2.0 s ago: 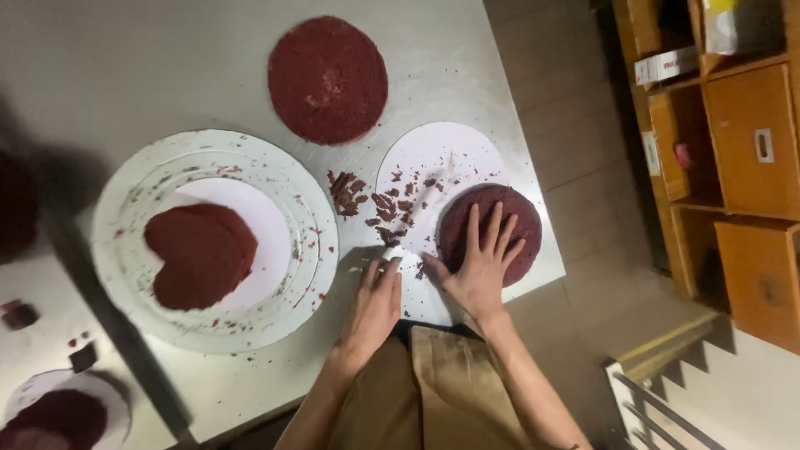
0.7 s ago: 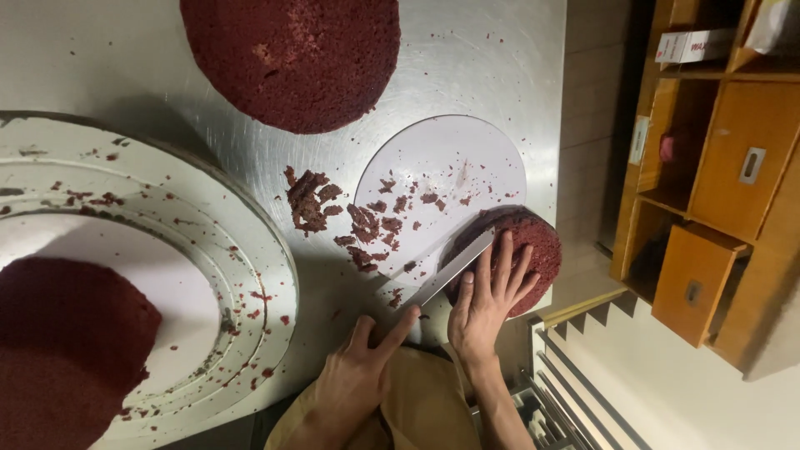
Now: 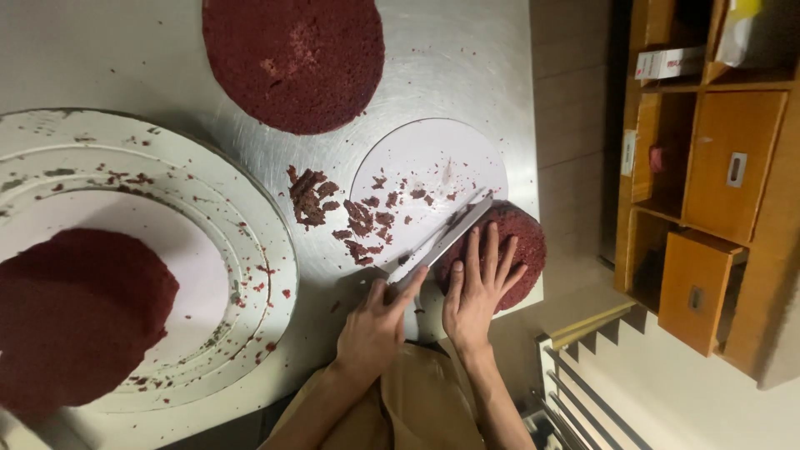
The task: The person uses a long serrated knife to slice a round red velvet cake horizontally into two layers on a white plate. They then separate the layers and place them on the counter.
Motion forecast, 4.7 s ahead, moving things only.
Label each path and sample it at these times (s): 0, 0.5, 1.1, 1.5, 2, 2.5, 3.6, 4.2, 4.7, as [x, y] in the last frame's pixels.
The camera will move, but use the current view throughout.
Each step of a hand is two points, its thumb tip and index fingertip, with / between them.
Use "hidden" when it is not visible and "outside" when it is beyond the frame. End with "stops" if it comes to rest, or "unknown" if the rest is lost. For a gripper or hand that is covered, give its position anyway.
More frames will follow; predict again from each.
long serrated knife: [434, 252] [413, 256] [429, 341] [410, 367] [410, 361] [412, 384] [496, 412] [501, 369] [475, 360]
round red velvet cake: [494, 256] [485, 258] [493, 344] [493, 307] [511, 320] [484, 295] [500, 316] [522, 307] [517, 301]
left hand: [399, 309]/[425, 271] [378, 324]/[400, 276] [356, 399]/[385, 376] [322, 425]/[360, 407] [297, 432]/[348, 411] outside/[357, 418] outside [422, 387]/[422, 409] [415, 370]/[405, 390]
right hand: [460, 265]/[474, 230] [525, 266]/[536, 253] [499, 352]/[506, 340] [493, 314]/[512, 289] [507, 328]/[527, 302] [485, 314]/[504, 272] [503, 327]/[514, 311] [516, 324]/[533, 299] [516, 315]/[534, 294]

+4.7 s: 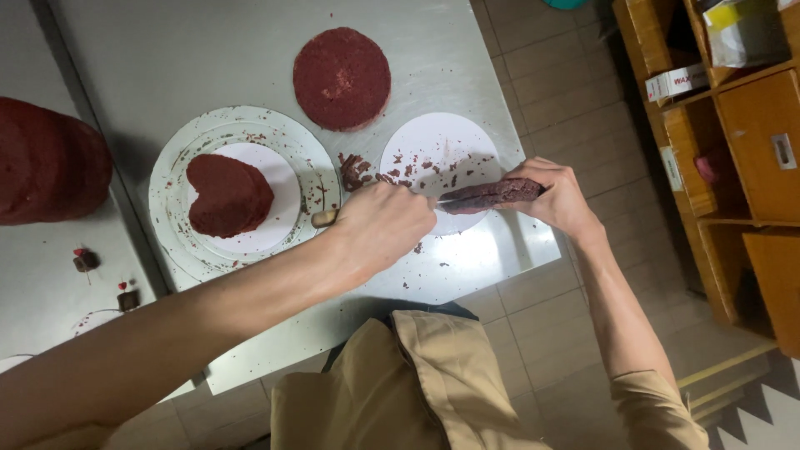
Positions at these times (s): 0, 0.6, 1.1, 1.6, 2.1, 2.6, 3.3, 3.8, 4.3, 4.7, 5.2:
long serrated knife: [444, 201] [421, 188] [417, 194] [415, 195] [421, 190] [429, 194] [429, 193] [432, 192] [435, 190] stops
round red velvet cake: [490, 195] [476, 212] [489, 204] [486, 201] [493, 204] [490, 200] [491, 201] [488, 199] stops
left hand: [405, 210]/[400, 227] [388, 169]/[408, 177] [401, 240]/[398, 212] [403, 237]/[404, 215] [404, 233]/[406, 210] [405, 242]/[410, 220] [403, 238]/[407, 219] [404, 238]/[406, 217] [410, 229]/[409, 205] [412, 224]/[421, 198] [420, 224]/[429, 198]
right hand: [493, 208]/[500, 184] [479, 217]/[485, 187] [486, 198]/[499, 166] [513, 197]/[538, 178] [515, 197]/[540, 183] [514, 192]/[539, 179] [515, 193]/[538, 179] [510, 192]/[534, 178] [511, 191]/[537, 175] [512, 189]/[539, 173] [508, 185]/[536, 169]

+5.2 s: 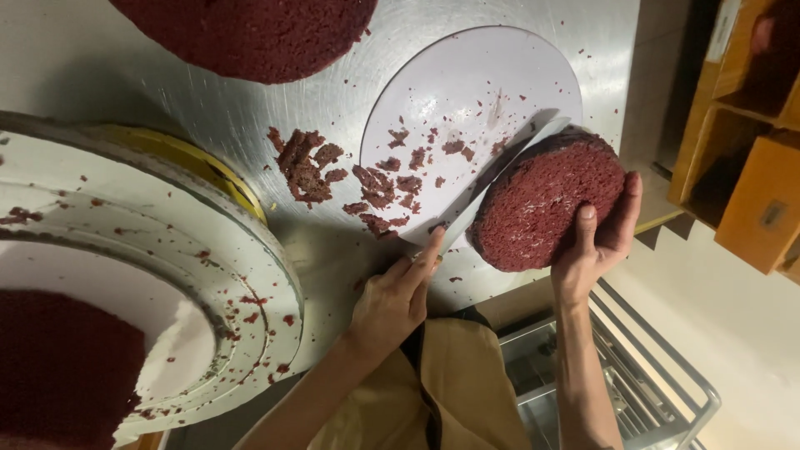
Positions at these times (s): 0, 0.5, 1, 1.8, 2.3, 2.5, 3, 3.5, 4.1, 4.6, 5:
long serrated knife: [468, 215] [468, 222] [472, 231] [471, 254] [469, 253] [471, 256] [497, 262] [499, 295] [469, 311] [448, 291] [436, 271]
round red velvet cake: [548, 201] [548, 203] [553, 200] [550, 207] [549, 208] [548, 208] [567, 224] [557, 219] [541, 232] [533, 208] [518, 215]
left hand: [432, 266]/[451, 230] [434, 265]/[455, 228] [441, 267]/[460, 232] [453, 290]/[462, 259] [464, 277]/[455, 271] [470, 278]/[457, 278] [490, 282]/[483, 284] [497, 324]/[492, 330] [458, 351]/[458, 340] [433, 324]/[431, 322] [439, 303]/[426, 300]
right hand: [583, 200]/[637, 174] [587, 201]/[637, 173] [587, 197]/[646, 168] [604, 210]/[656, 188] [603, 219]/[648, 191] [605, 219]/[647, 195] [643, 250]/[650, 246] [574, 258]/[550, 230] [558, 269]/[538, 234] [594, 234]/[608, 185] [558, 230]/[579, 195]

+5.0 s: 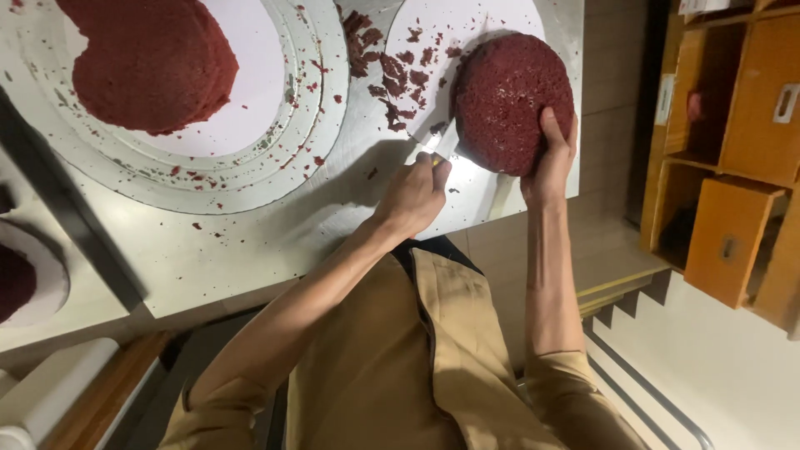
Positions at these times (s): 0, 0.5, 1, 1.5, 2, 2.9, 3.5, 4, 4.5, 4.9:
long serrated knife: [448, 141] [451, 146] [458, 146] [455, 159] [460, 159] [433, 145] [447, 145] [458, 141] [478, 108] [482, 127]
round red velvet cake: [514, 104] [509, 106] [512, 106] [511, 107] [512, 104] [496, 97] [510, 98] [518, 90] [541, 71] [532, 82]
left hand: [448, 166]/[435, 181] [452, 167]/[441, 179] [466, 166]/[452, 181] [456, 187]/[446, 202] [462, 184]/[450, 195] [426, 160]/[431, 174] [441, 164]/[429, 182] [456, 157]/[444, 169] [476, 114]/[477, 141] [480, 139]/[472, 171]
right hand: [544, 104]/[559, 88] [540, 106]/[557, 96] [544, 106]/[562, 99] [544, 105]/[560, 97] [545, 105]/[561, 101] [557, 102]/[575, 75] [566, 68]/[575, 46] [575, 64]/[588, 41] [634, 54]/[621, 40] [564, 84]/[582, 78]

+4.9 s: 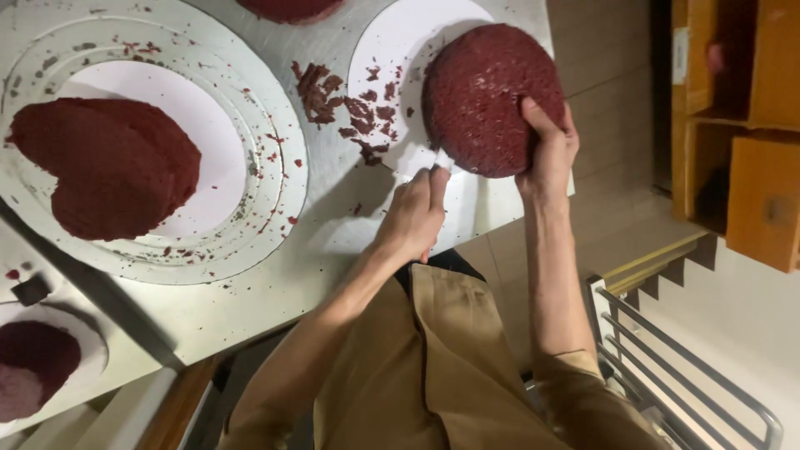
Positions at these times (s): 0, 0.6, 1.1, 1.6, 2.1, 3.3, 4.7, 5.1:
long serrated knife: [444, 159] [454, 176] [450, 164] [447, 187] [459, 203] [362, 196] [403, 133] [400, 139]
round red velvet cake: [492, 100] [498, 103] [502, 101] [508, 114] [522, 123] [513, 128] [473, 107] [462, 98]
left hand: [441, 173]/[442, 201] [451, 193]/[459, 215] [447, 181]/[449, 206] [439, 207]/[436, 222] [454, 245]/[439, 233] [333, 265]/[331, 267] [393, 192]/[380, 183] [387, 197]/[389, 208]
right hand: [525, 98]/[543, 88] [528, 104]/[560, 93] [537, 97]/[566, 89] [542, 98]/[577, 59] [559, 104]/[573, 47] [522, 115]/[516, 54] [509, 79]/[529, 57] [501, 69]/[518, 25]

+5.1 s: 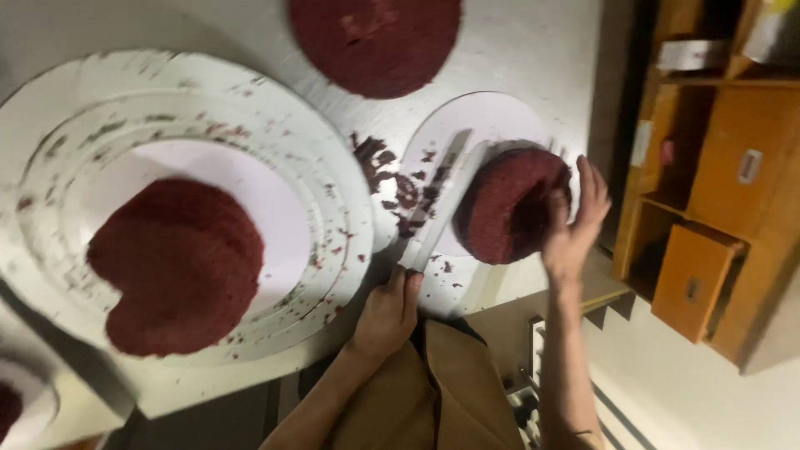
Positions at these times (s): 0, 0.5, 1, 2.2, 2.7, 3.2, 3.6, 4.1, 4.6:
long serrated knife: [438, 222] [448, 216] [512, 266] [527, 251] [511, 233] [433, 189] [446, 199] stops
round red velvet cake: [512, 205] [501, 220] [543, 251] [568, 251] [561, 244] [510, 215] [505, 202] stops
left hand: [419, 280]/[414, 286] [427, 275]/[418, 280] [464, 330]/[445, 344] [484, 318]/[468, 317] [473, 302]/[460, 295] [428, 252]/[422, 254] [441, 264]/[434, 230] [432, 261]/[425, 228] [432, 257]/[430, 222]
right hand: [556, 191]/[580, 160] [533, 151]/[516, 164] [613, 197]/[587, 206] [638, 202]/[615, 203] [629, 195]/[603, 196] [538, 140]/[518, 126] [553, 198]/[577, 169] [539, 185]/[560, 162] [539, 177]/[557, 155]

